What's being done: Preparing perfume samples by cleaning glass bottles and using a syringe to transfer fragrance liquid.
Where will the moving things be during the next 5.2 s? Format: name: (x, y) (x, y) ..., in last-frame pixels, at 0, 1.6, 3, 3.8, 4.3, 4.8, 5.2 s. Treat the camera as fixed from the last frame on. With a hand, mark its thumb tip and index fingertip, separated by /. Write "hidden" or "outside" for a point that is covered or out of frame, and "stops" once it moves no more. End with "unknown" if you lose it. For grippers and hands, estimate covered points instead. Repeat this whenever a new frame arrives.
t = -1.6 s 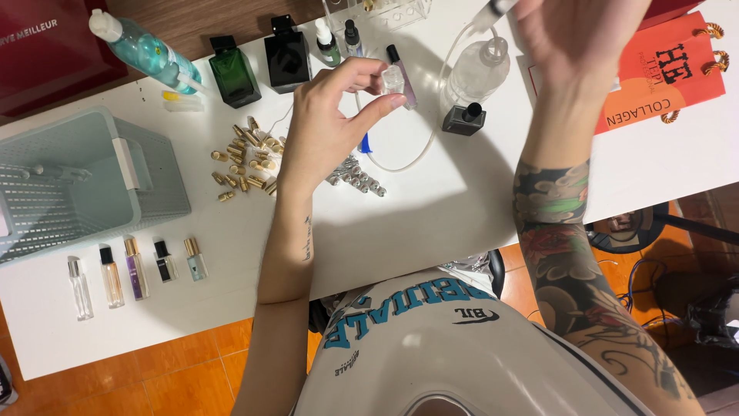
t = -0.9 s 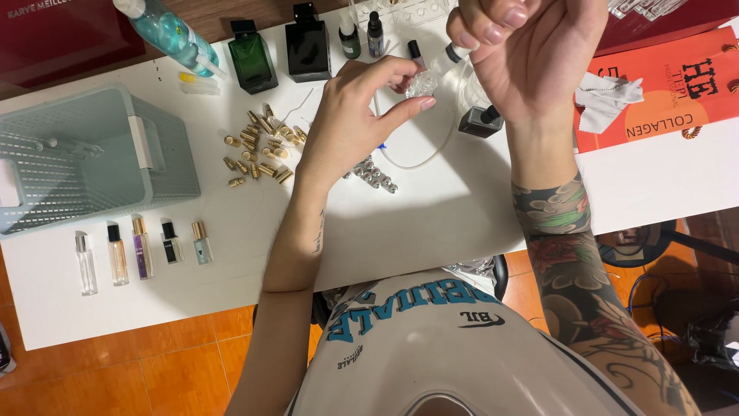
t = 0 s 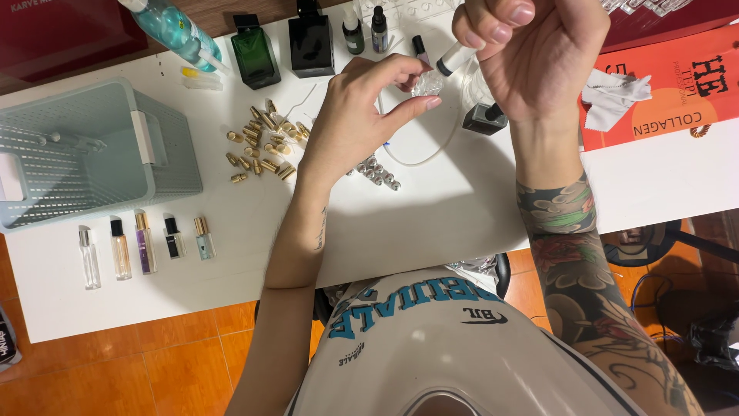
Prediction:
small clear glass bottle: (427, 84) (423, 109) (394, 155) stops
plastic syringe: (458, 55) outside (597, 22) (471, 85) (469, 94) (453, 102) (444, 107)
clear tube with blue connector: (434, 155) (434, 155) (456, 151) (379, 172) (379, 168) stops
left hand: (436, 103)/(422, 69) (414, 118)/(416, 89) (419, 92)/(432, 53) (368, 88)/(359, 74) (364, 89)/(362, 87) (340, 91)/(352, 93) (335, 86)/(350, 89)
right hand: outside/(536, 28) outside (605, 22)/outside (454, 92)/(475, 75) (446, 108)/(464, 86) (432, 116)/(453, 92) (422, 121)/(443, 95)

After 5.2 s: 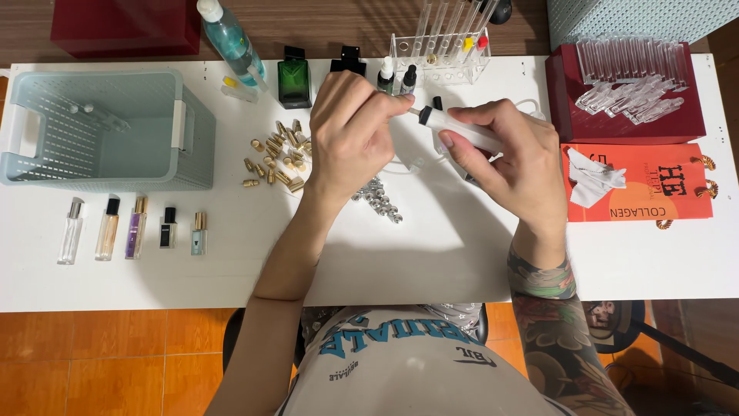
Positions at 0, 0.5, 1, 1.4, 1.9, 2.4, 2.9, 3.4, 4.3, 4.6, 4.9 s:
plastic syringe: (464, 129) (515, 119) (621, 99) (651, 90) (549, 111) (453, 126) (443, 134) (434, 144) (460, 97) (458, 84) (456, 79)
clear tube with blue connector: (400, 172) (409, 105) (495, 56) (534, 41) (438, 86) (365, 105) (378, 89) (380, 88) (376, 116) stops
left hand: (386, 100)/(402, 101) (415, 108)/(421, 84) (429, 117)/(440, 130) (437, 147)/(460, 105) (476, 182)/(492, 126) (412, 98)/(451, 100) (412, 102)/(446, 118) (404, 87)/(428, 106) (412, 89)/(444, 86) (410, 88)/(445, 77) (405, 81)/(446, 71)
right hand: (447, 137)/(465, 121) (504, 124)/(521, 105) (616, 105)/(629, 95) (655, 97)/(655, 83) (561, 109)/(600, 73) (473, 137)/(492, 128) (455, 162)/(459, 175) (447, 199)/(456, 209) (517, 85)/(523, 118) (514, 55)/(523, 107) (513, 44)/(530, 105)

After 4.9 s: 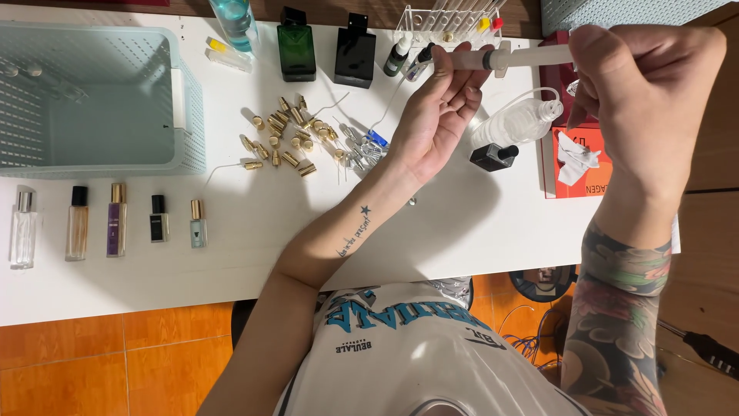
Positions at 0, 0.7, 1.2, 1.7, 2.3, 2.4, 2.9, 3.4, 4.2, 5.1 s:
plastic syringe: (500, 59) (527, 77) (549, 91) (585, 92) (477, 121) (455, 120) (427, 129) (436, 115) (465, 116) (481, 69)
clear tube with blue connector: (396, 88) (460, 69) (490, 158) (474, 144) (372, 74) (359, 65) (319, 36) outside outside (319, 64)
left hand: (433, 54)/(471, 47) (461, 62)/(529, 71) (509, 117)/(512, 107) (483, 126)/(488, 136) outside/(349, 4) outside outside outside (393, 41)/outside (418, 81)/(428, 68)
right hand: (592, 29)/(593, 98) (620, 56)/(628, 59) (595, 83)/(570, 81) (557, 98)/(575, 50) (442, 137)/(436, 89) (432, 144)/(423, 92) (415, 151)/(402, 121) (416, 132)/(415, 106) (441, 140)/(437, 101) (432, 94)/(437, 78)

